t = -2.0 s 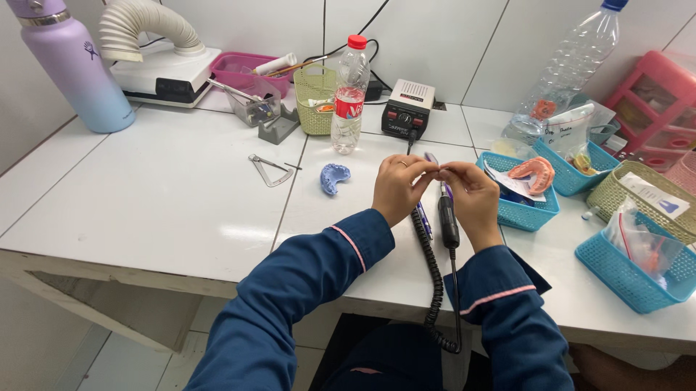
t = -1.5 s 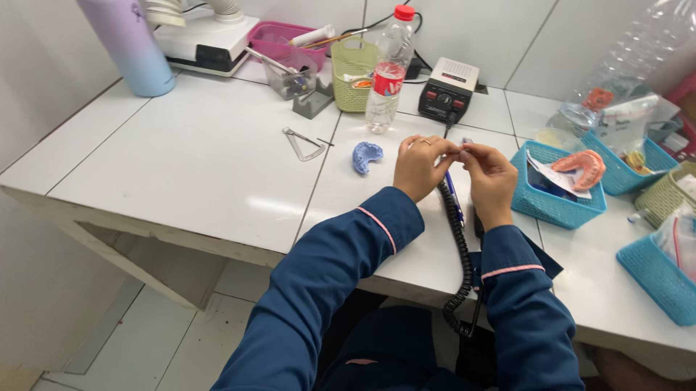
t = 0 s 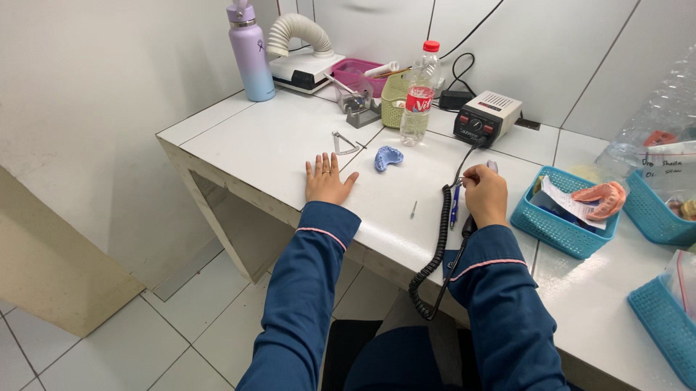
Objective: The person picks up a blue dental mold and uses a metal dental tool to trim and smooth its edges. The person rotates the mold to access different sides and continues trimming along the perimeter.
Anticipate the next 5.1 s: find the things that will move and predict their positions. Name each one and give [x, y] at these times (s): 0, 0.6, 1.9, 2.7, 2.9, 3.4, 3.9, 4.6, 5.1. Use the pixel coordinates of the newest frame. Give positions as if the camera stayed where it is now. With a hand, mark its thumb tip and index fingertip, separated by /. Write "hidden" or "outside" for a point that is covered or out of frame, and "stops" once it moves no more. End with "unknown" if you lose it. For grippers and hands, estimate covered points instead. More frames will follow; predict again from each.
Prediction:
metal caliper gauge: [346, 143] [346, 143] [346, 143] [346, 143] [346, 143] [346, 143] [351, 162] [353, 163] [339, 148]
small dark dental bur: [361, 144] [361, 144] [361, 144] [361, 144] [361, 144] [361, 144] [361, 144] [377, 135] [412, 210]
small silver dental bur: [413, 210] [413, 210] [413, 210] [413, 210] [413, 210] [413, 210] [413, 210] [423, 219] [426, 216]
thin metal dental bur: [459, 181] [472, 189] hidden [510, 213] [510, 213] hidden hidden hidden hidden
left hand: [365, 165]/[333, 140] [365, 184]/[340, 157] [383, 217]/[375, 191] [367, 143]/[374, 129] [365, 147]/[374, 136] [366, 152]/[368, 154] [371, 150]/[375, 147] [386, 145]/[383, 144] [418, 220]/[419, 216]
right hand: [461, 172]/[462, 167] [477, 185]/[477, 180] [495, 198]/[492, 194] [516, 207]/[520, 202] [522, 211]/[526, 207] [511, 203]/[513, 198] [493, 197]/[497, 193] [441, 234]/[456, 237] [444, 238]/[450, 238]

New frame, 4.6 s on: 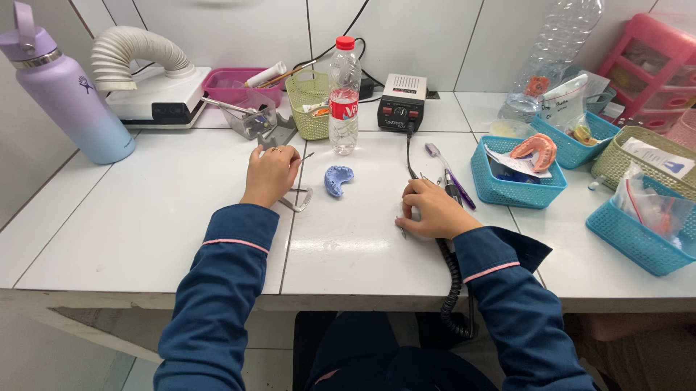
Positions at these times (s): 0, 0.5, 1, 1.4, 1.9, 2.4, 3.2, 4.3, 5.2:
small dark dental bur: [307, 156] [381, 223] stops
small silver dental bur: [403, 231] [399, 224] [401, 208] stops
left hand: [302, 157]/[298, 156] [368, 221]/[367, 217] [349, 192]/[347, 184] [348, 200]/[334, 148] [365, 206]/[347, 156] [370, 216]/[356, 173] [372, 223]/[361, 174] [243, 136]/[237, 122] [217, 116]/[215, 95]
right hand: [397, 226]/[410, 223] [400, 228]/[405, 225] [401, 213]/[405, 211] [416, 192]/[417, 188] [464, 169]/[463, 163] [460, 173]/[458, 170] [493, 160]/[494, 158] [490, 162]/[489, 160] [473, 174]/[473, 173]

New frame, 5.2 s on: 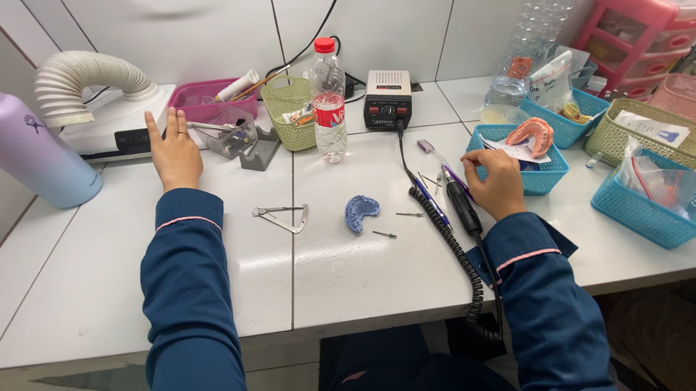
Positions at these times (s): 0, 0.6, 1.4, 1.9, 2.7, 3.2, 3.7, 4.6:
blue dental mold: [360, 211] [360, 211] [360, 211] [360, 211] [360, 211] [370, 208] [438, 126] [408, 174]
metal dental carving knife: [209, 127] [209, 127] [213, 114] [302, 141] [404, 165] [429, 180] [494, 166] [456, 251]
left hand: [189, 136]/[183, 112] [186, 136]/[177, 112] [191, 105]/[188, 94] [278, 124]/[283, 105] [354, 205]/[358, 163] [354, 230]/[348, 193] [404, 214]/[396, 170] [412, 265]/[390, 200]
right hand: [465, 163]/[464, 162] [454, 168]/[453, 166] [466, 160]/[459, 152] [432, 173]/[426, 169] [388, 188]/[390, 187] [404, 181]/[405, 172] [461, 167]/[450, 150] [417, 237]/[421, 214]

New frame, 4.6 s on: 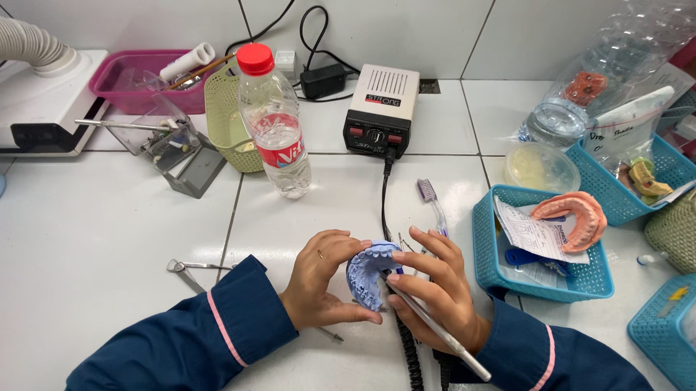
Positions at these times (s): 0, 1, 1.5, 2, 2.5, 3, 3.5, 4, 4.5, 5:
blue dental mold: [368, 272] [365, 277] [369, 280] [371, 280] [370, 281] [370, 278] [364, 276] [353, 271] [341, 265] [340, 259]
metal dental carving knife: [433, 326] [416, 335] [424, 343] [424, 342] [420, 338] [419, 334] [408, 329] [395, 322] [391, 304] [399, 301]
left hand: [378, 327]/[363, 247] [371, 337]/[361, 251] [373, 341]/[368, 253] [372, 340]/[369, 252] [371, 343]/[366, 253] [368, 340]/[366, 249] [361, 337]/[356, 248] [348, 325]/[328, 250] [330, 309]/[311, 243] [324, 293]/[307, 232]
right hand: [389, 298]/[396, 280] [377, 303]/[381, 291] [375, 314]/[382, 305] [378, 318]/[381, 305] [374, 313]/[375, 303] [374, 308]/[376, 298] [371, 298]/[374, 290] [363, 300]/[365, 288] [362, 290]/[366, 274] [367, 285]/[372, 271]

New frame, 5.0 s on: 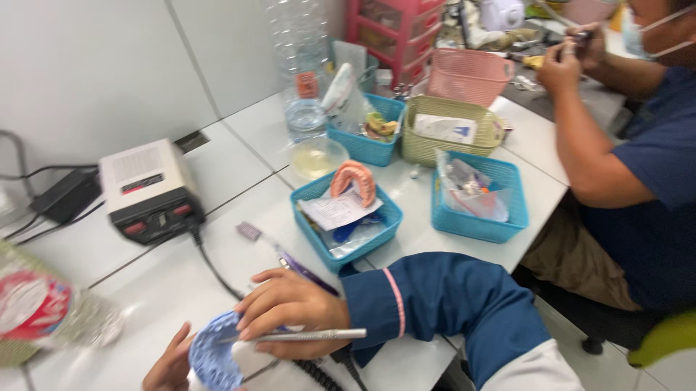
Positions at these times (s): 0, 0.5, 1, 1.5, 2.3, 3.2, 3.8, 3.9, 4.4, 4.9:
blue dental mold: [215, 350] [250, 339] [256, 346] [265, 349] [263, 349] [261, 348] [261, 346] [260, 346] [260, 349] [263, 352]
metal dental carving knife: [296, 336] [336, 325] [339, 324] [338, 322] [328, 286] [339, 291] [344, 286] [343, 287] [342, 291] [339, 313]
left hand: [231, 389]/[170, 350] [283, 382]/[227, 332] outside/[233, 339] outside/[240, 344] outside/[238, 336] outside/[240, 328] outside/[239, 328] outside/[241, 328] outside/[240, 332] outside/[239, 342]
right hand: [259, 349]/[251, 335] [298, 333]/[283, 323] [300, 338]/[288, 322] [303, 349]/[287, 328] [304, 307]/[285, 307] [305, 308]/[287, 309] [307, 306]/[290, 310] [307, 306]/[290, 308] [305, 311]/[287, 313] [295, 337]/[280, 327]

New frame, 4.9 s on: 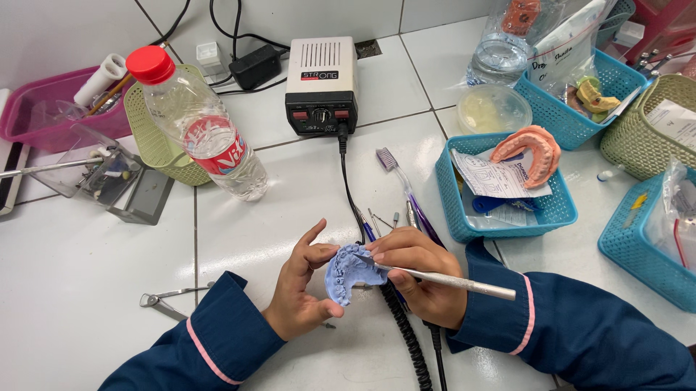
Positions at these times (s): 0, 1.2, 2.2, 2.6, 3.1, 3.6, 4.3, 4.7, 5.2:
left hand: [340, 320]/[335, 251] [339, 313]/[333, 257] [340, 308]/[341, 252] [341, 306]/[341, 252] [342, 308]/[344, 252] [342, 306]/[346, 250] [338, 301]/[347, 248] [338, 302]/[346, 245] [349, 311]/[342, 253]
right hand: [389, 276]/[378, 259] [391, 286]/[378, 261] [386, 285]/[374, 267] [385, 283]/[375, 267] [391, 280]/[377, 267] [390, 275]/[378, 262] [390, 272]/[378, 262] [390, 274]/[378, 259] [377, 295]/[375, 265]

